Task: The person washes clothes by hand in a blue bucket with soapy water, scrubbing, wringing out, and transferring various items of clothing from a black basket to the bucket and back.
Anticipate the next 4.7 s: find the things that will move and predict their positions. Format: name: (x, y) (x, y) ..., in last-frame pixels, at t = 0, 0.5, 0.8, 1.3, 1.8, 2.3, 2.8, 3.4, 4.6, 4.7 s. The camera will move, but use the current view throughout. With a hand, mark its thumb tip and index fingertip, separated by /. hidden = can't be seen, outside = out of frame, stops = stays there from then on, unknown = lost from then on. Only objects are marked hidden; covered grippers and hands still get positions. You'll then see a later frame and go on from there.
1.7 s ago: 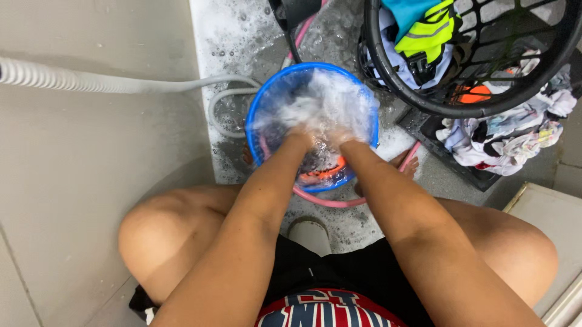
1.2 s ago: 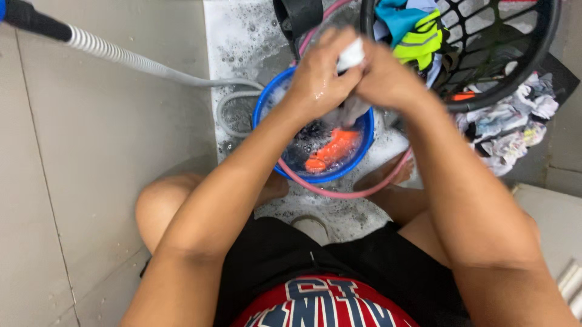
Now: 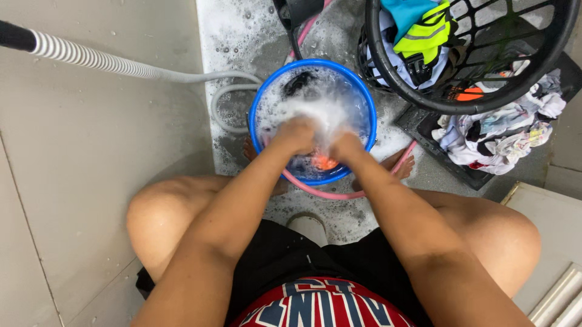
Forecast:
white garment with black trim: (320, 120) (366, 73) (318, 65) (309, 86) (365, 53) (420, 21) stops
dark navy garment: hidden hidden hidden hidden hidden (335, 104) (341, 78) (314, 121) (310, 96) (313, 116)
left hand: (312, 144)/(317, 129) (326, 94)/(318, 63) (337, 78)/(321, 26) (303, 81)/(304, 53) (338, 111)/(329, 63) (338, 93)/(332, 92) (321, 75)/(313, 65) (295, 140)/(298, 128) (311, 133)/(320, 92) (306, 139)/(312, 104)
right hand: (332, 147)/(334, 141) (410, 78)/(406, 43) (380, 60)/(348, 52) (331, 79)/(320, 77) unknown

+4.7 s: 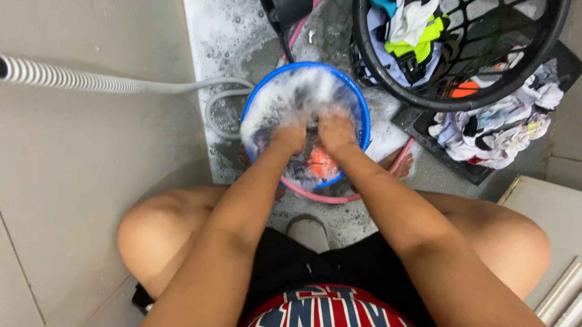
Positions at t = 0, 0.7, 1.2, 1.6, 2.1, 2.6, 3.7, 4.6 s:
dark navy garment: (312, 125) (348, 98) (342, 125) (346, 110) (349, 150) (341, 138) (411, 34) (411, 34)
gray and black garment: hidden hidden hidden hidden hidden hidden (324, 155) (355, 128)
left hand: (306, 150)/(310, 114) (349, 148)/(324, 77) (338, 161)/(333, 131) (332, 163)/(292, 110) (370, 183)/(370, 176) (361, 180)/(366, 166) (329, 150)/(333, 134) (322, 127)/(302, 86)
right hand: (319, 143)/(323, 122) (353, 154)/(352, 122) (371, 124)/(332, 122) (367, 110)/(376, 91) (342, 121)/(319, 129) (348, 114)/(342, 108) (325, 151)/(331, 129) (370, 116)/(407, 84)

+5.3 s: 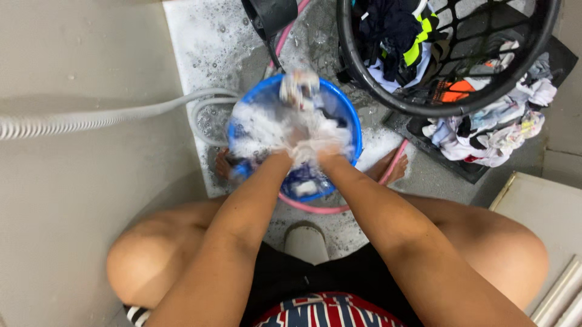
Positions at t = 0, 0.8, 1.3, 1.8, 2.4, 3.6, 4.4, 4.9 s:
gray and black garment: (305, 150) (319, 141) (343, 158) (310, 128) (317, 156) (362, 139) (372, 116) (398, 84)
mint and blue clothes bundle: (305, 184) (305, 184) (305, 184) (305, 184) (305, 184) hidden hidden (304, 167)
left hand: (307, 148)/(305, 118) (302, 135)/(301, 89) (306, 160)/(293, 92) (294, 158)/(304, 128) (308, 170)/(308, 113) (352, 226)/(342, 156) (354, 208)/(333, 150) (283, 159)/(293, 139)
right hand: (313, 146)/(318, 121) (331, 143)/(299, 91) (356, 153)/(359, 108) (321, 150)/(315, 127) (326, 137)/(313, 125) (393, 118)/(359, 106) (411, 84)/(379, 77) (324, 144)/(325, 117)

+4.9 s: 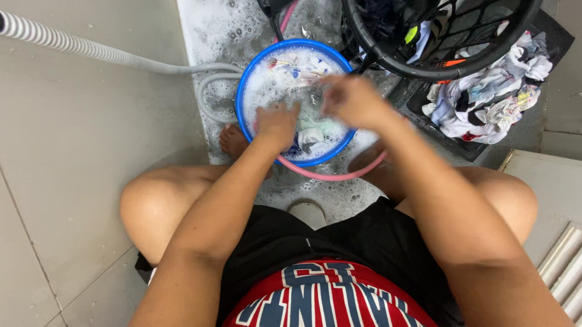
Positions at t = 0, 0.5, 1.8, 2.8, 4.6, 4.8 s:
mint and blue clothes bundle: (307, 129) (306, 124) (315, 88) (328, 84) outside (393, 20)
left hand: (287, 125)/(296, 106) (303, 115)/(303, 98) (316, 127)/(308, 67) (299, 104)/(281, 51) (302, 109)/(295, 88) (301, 134)/(301, 115)
right hand: (326, 105)/(327, 79) (317, 137)/(312, 110) (326, 99)/(314, 79) (358, 57)/(348, 55) outside (328, 58)/(322, 51)

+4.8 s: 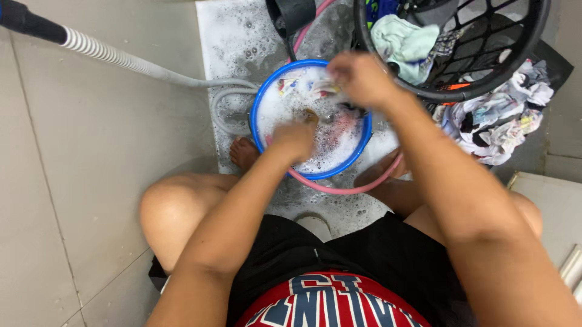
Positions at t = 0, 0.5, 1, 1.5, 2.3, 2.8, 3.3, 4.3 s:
white garment with colorful print: (307, 87) (319, 126) (348, 94) (339, 95) (323, 119) (335, 77) (329, 96) (334, 112)
left hand: (311, 146)/(312, 129) (302, 155)/(306, 148) (343, 115)/(341, 88) (319, 106)/(313, 86) (322, 146)/(318, 93) (314, 84)/(317, 52) (305, 85)/(290, 65) (342, 105)/(328, 108)
right hand: (340, 76)/(334, 69) (331, 146)/(331, 138) (352, 120)/(359, 89) (352, 100)/(360, 79) (323, 126)/(317, 111) (372, 59)/(362, 52) (351, 80)/(335, 74) (334, 94)/(329, 102)

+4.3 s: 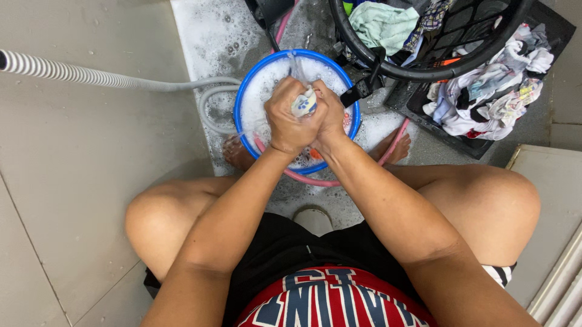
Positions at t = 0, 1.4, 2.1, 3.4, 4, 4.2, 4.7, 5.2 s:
white garment with colorful print: (305, 103) (392, 4) stops
brown shorts: hidden (306, 94) (305, 100) (334, 70) (283, 106) (291, 120) (310, 74) (373, 49)
left hand: (319, 94)/(305, 99) (326, 84)/(307, 79) (305, 94)/(283, 64) (321, 94)/(304, 31) (293, 124)/(297, 103) (296, 128)/(301, 108) (294, 128)/(289, 36) (289, 52)/(265, 25)
right hand: (315, 83)/(311, 92) (313, 122)/(302, 82) (329, 94)/(329, 61) (390, 77)/(380, 4) (312, 132)/(308, 94) (313, 143)/(310, 126) (325, 94)/(316, 76) (453, 26)/outside

